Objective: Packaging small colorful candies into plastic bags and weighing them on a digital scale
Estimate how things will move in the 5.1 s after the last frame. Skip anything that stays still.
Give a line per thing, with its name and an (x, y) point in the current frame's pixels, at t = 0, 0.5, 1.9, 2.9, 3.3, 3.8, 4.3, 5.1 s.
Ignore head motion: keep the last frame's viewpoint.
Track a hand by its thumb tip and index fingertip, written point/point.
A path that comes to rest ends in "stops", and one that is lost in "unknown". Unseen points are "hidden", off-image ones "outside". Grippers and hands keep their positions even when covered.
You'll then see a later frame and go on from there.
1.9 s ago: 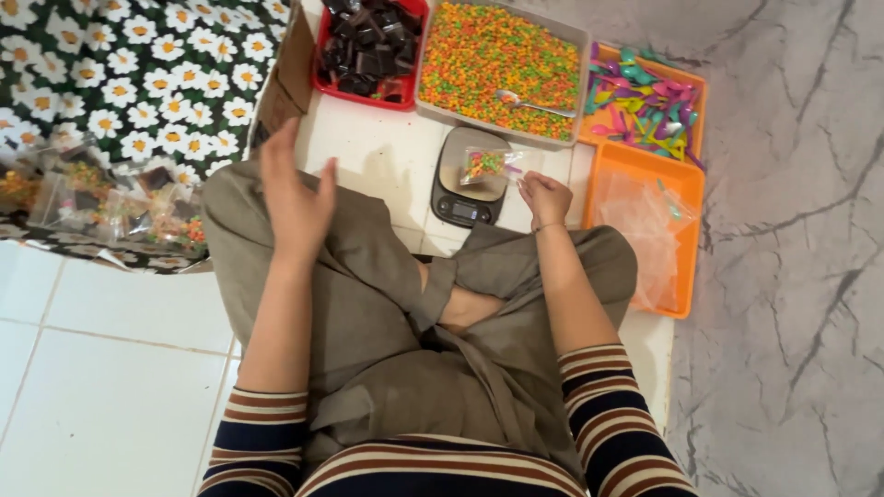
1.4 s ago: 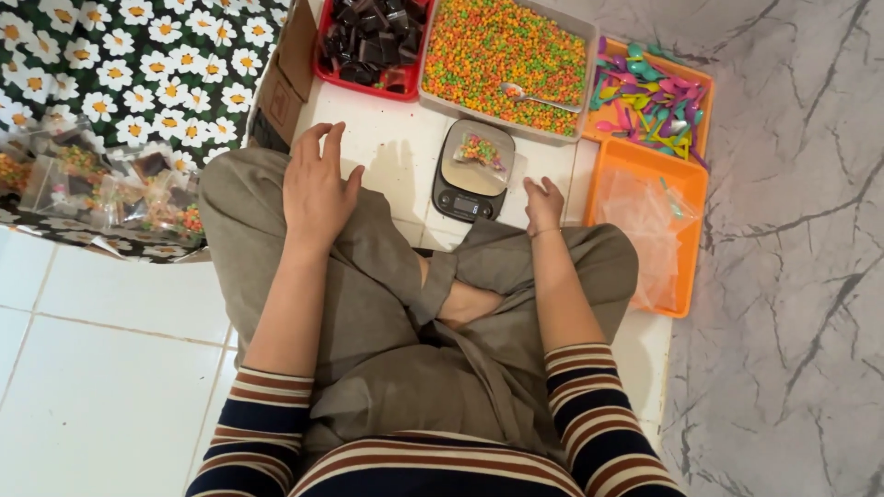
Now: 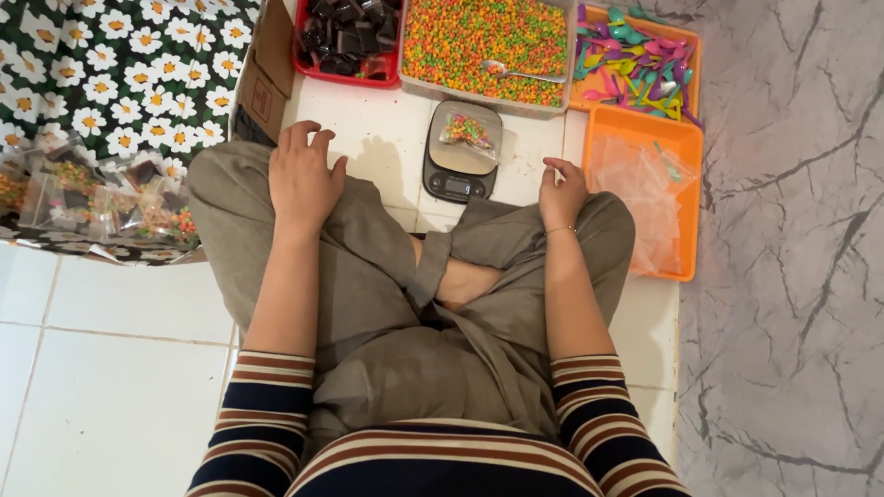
clear zip bag of candies: (468, 134) (468, 134) (468, 134) (464, 124) (433, 54) (292, 26) (276, 43) (402, 94)
left hand: (344, 161)/(331, 140) (345, 158)/(332, 136) (345, 161)/(331, 138) (364, 158)/(353, 129) (442, 135)/(419, 35) (308, 51)/outside (309, 54)/(259, 3) (423, 123)/(409, 66)
right hand: (548, 171)/(544, 162) (546, 169)/(541, 162) (510, 141)/(519, 153) (492, 126)/(496, 134) (430, 69)/(436, 70) (368, 86)/(362, 76) (345, 73)/(354, 77) (398, 113)/(406, 103)

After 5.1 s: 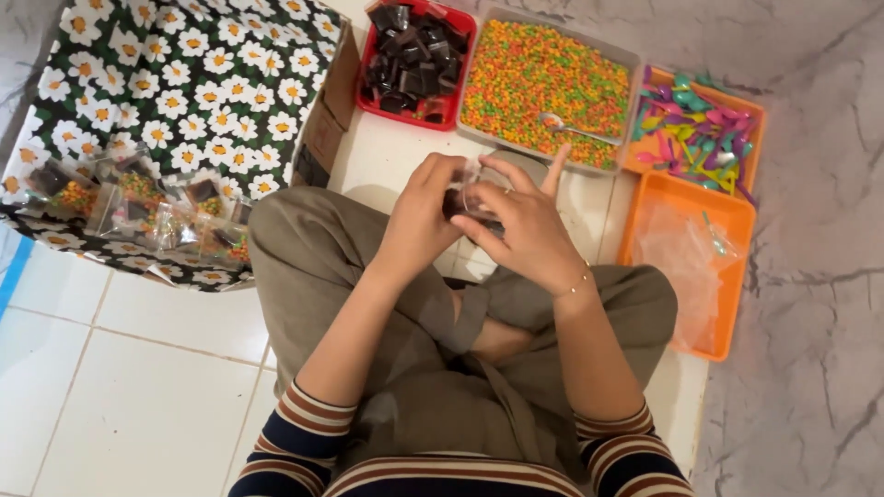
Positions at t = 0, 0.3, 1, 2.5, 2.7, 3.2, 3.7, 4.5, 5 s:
clear zip bag of candies: (463, 193) (498, 255) (531, 315) (516, 309) (516, 310) (338, 228) (116, 135) (119, 126) (119, 126)
wrapped dark chocolate piece: (454, 203) (513, 267) (541, 360) (534, 372) (528, 370) (262, 334) (74, 143) (79, 127) (79, 127)
left hand: (479, 215)/(473, 163) (529, 287)/(498, 231) (562, 337)/(562, 326) (537, 329)/(552, 331) (527, 317)/(542, 322) (286, 247)/(279, 238) (60, 127)/(51, 123) (98, 143)/(51, 159) (330, 124)/(313, 108)
right hand: (458, 216)/(466, 203) (533, 259)/(534, 253) (572, 325)/(572, 315) (569, 325)/(560, 323) (564, 322)/(558, 321) (512, 305)/(523, 269) (532, 287)/(530, 269) (534, 278)/(532, 265) (561, 282)/(567, 265)

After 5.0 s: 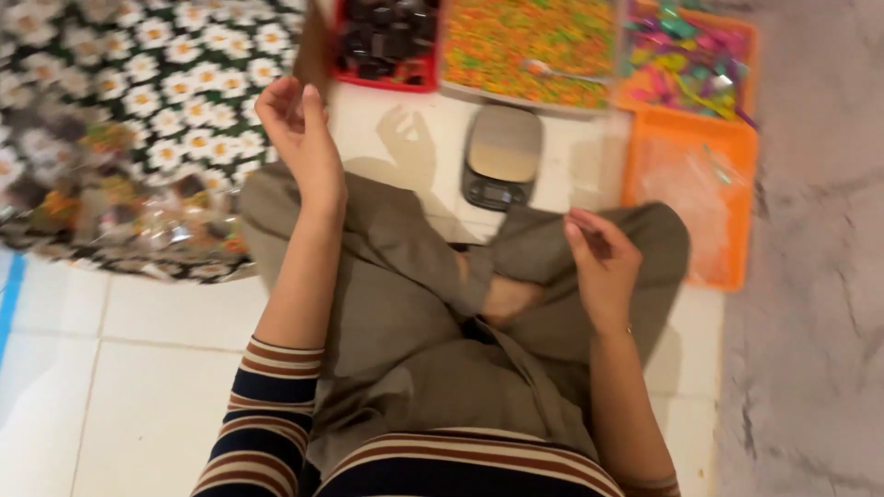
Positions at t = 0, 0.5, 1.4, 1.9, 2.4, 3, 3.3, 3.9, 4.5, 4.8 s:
clear zip bag: hidden hidden hidden (660, 176) (687, 113) (667, 149) (662, 145) (666, 143) (667, 158) (642, 156)
left hand: (309, 95)/(290, 82) (358, 106)/(349, 94) (399, 104)/(394, 92) (436, 116)/(437, 97) (653, 163)/(599, 125) (656, 166)/(657, 166) (650, 142)/(645, 91) (648, 169)/(647, 157) (655, 171)/(646, 170) (629, 164)/(625, 164)
right hand: (570, 232)/(574, 213) (727, 217)/(730, 212) (642, 188)/(678, 183) (669, 170)/(686, 158) (705, 135)/(723, 120) (699, 145)/(715, 152) (689, 159)/(707, 131) (663, 156)/(674, 151) (660, 171)/(669, 156) (642, 182)/(651, 176)

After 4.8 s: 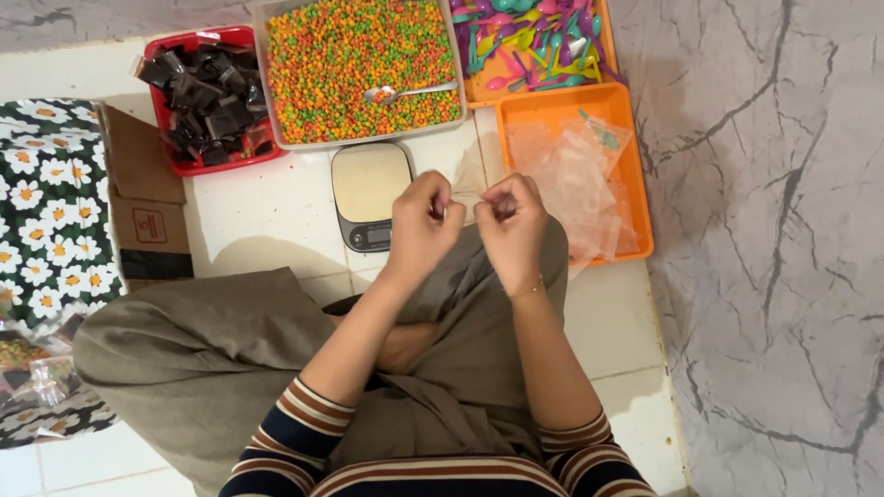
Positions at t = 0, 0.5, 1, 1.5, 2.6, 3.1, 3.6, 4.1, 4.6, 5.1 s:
clear zip bag: (467, 186) (471, 163) (458, 106) (451, 113) (347, 143) (251, 94) (240, 79) (265, 87) (310, 77) (294, 72)
small pink plastic spoon: hidden hidden hidden (534, 32) (352, 140) (256, 95) (244, 82) (266, 87) (309, 78) (301, 66)
metal spoon: (407, 91) (407, 91) (407, 91) (407, 91) (407, 91) (409, 106) (367, 25) (379, 85) (344, 19) (375, 56)
left hand: (455, 202)/(444, 210) (476, 187)/(475, 129) (474, 135)/(464, 80) (465, 138)/(449, 90) (365, 146)/(350, 119) (285, 107)/(236, 68) (266, 91)/(222, 51) (286, 104)/(250, 59) (330, 92)/(294, 46) (315, 89)/(278, 50)
right hand: (484, 206)/(487, 201) (499, 144)/(503, 139) (510, 88)/(501, 77) (525, 57)/(529, 44) (445, 94)/(445, 90) (443, 100)/(444, 102) (396, 5)/(398, 14) (410, 67)/(407, 72) outside (392, 45)/(390, 50)

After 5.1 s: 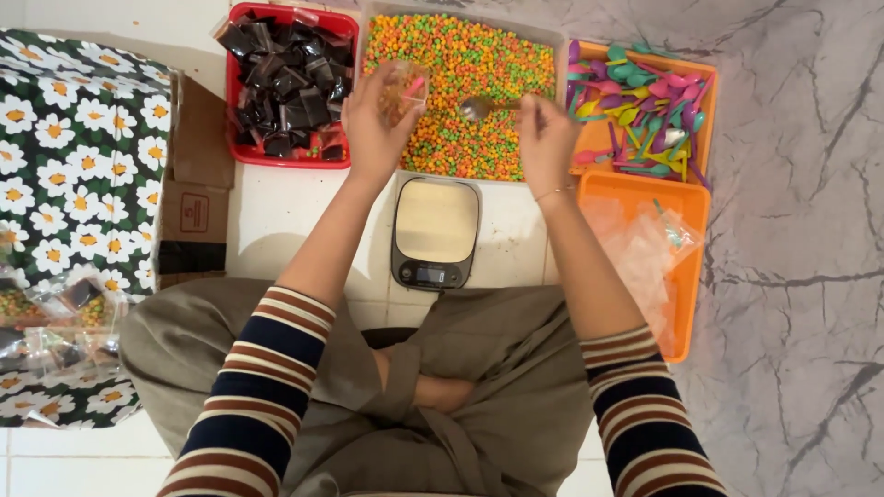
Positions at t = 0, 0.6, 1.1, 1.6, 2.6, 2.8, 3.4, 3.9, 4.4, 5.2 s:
clear zip bag: (405, 91) (403, 98) (418, 96) (399, 92) (409, 97) (404, 96) (407, 104) (404, 115) (426, 192) (450, 193)
small pink plastic spoon: (414, 87) (410, 91) (423, 103) (405, 89) (419, 91) (414, 91) (416, 99) (417, 111) (436, 186) hidden
metal spoon: (503, 106) (497, 90) (474, 81) (467, 145) (508, 96) (483, 148) (499, 90) (504, 131) (500, 138) (496, 147)
left hand: (419, 113)/(398, 64) (417, 123)/(390, 60) (435, 123)/(402, 60) (416, 119)/(381, 59) (422, 120)/(396, 72) (417, 114)/(388, 73) (424, 131)/(387, 72) (419, 135)/(392, 93) (443, 201)/(411, 155) (258, 279)/(167, 256)
right hand: (526, 101)/(518, 101) (559, 85)/(545, 90) (512, 93)/(506, 81) (506, 137)/(492, 142) (547, 103)/(539, 97) (506, 139)/(498, 151) (566, 89)/(548, 88) (549, 134)/(535, 138) (436, 210)/(434, 168) (495, 207)/(501, 199)

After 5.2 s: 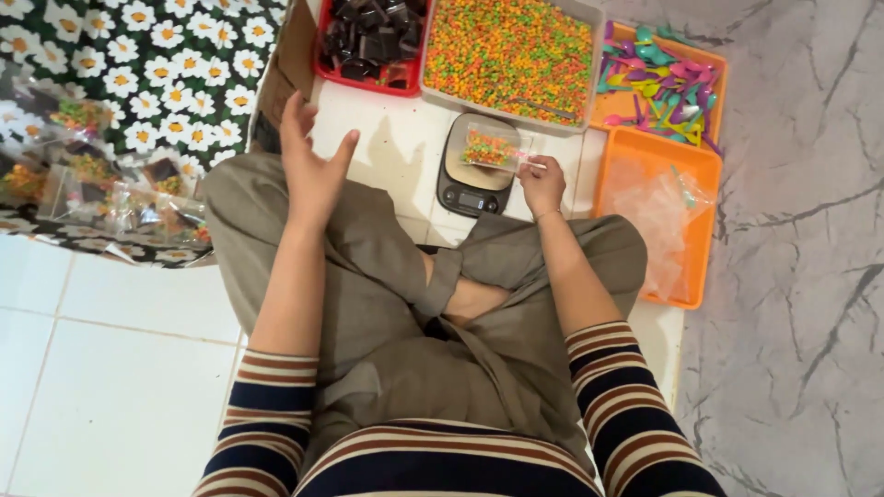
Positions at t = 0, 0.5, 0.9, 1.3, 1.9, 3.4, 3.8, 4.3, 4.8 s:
clear zip bag: (490, 149) (482, 152) (482, 152) (482, 152) (430, 90) (376, 74) (426, 133) (465, 190) (474, 236)
wrapped dark chocolate piece: hidden hidden hidden hidden hidden (386, 57) (445, 113) (468, 192) (480, 226)
left hand: (354, 138)/(298, 96) (360, 146)/(307, 98) (362, 149)/(311, 100) (365, 156)/(322, 104) (438, 144)/(409, 50) (394, 112)/(365, 45) (453, 151)/(434, 95) (468, 195)/(471, 154) (490, 223)/(486, 192)
right hand: (526, 168)/(531, 162) (551, 189)/(564, 172) (556, 195)/(564, 178) (513, 162)/(539, 163) (443, 100)/(447, 97) (390, 93)/(393, 65) (432, 156)/(442, 129) (451, 201)/(465, 195) (493, 221)/(515, 226)

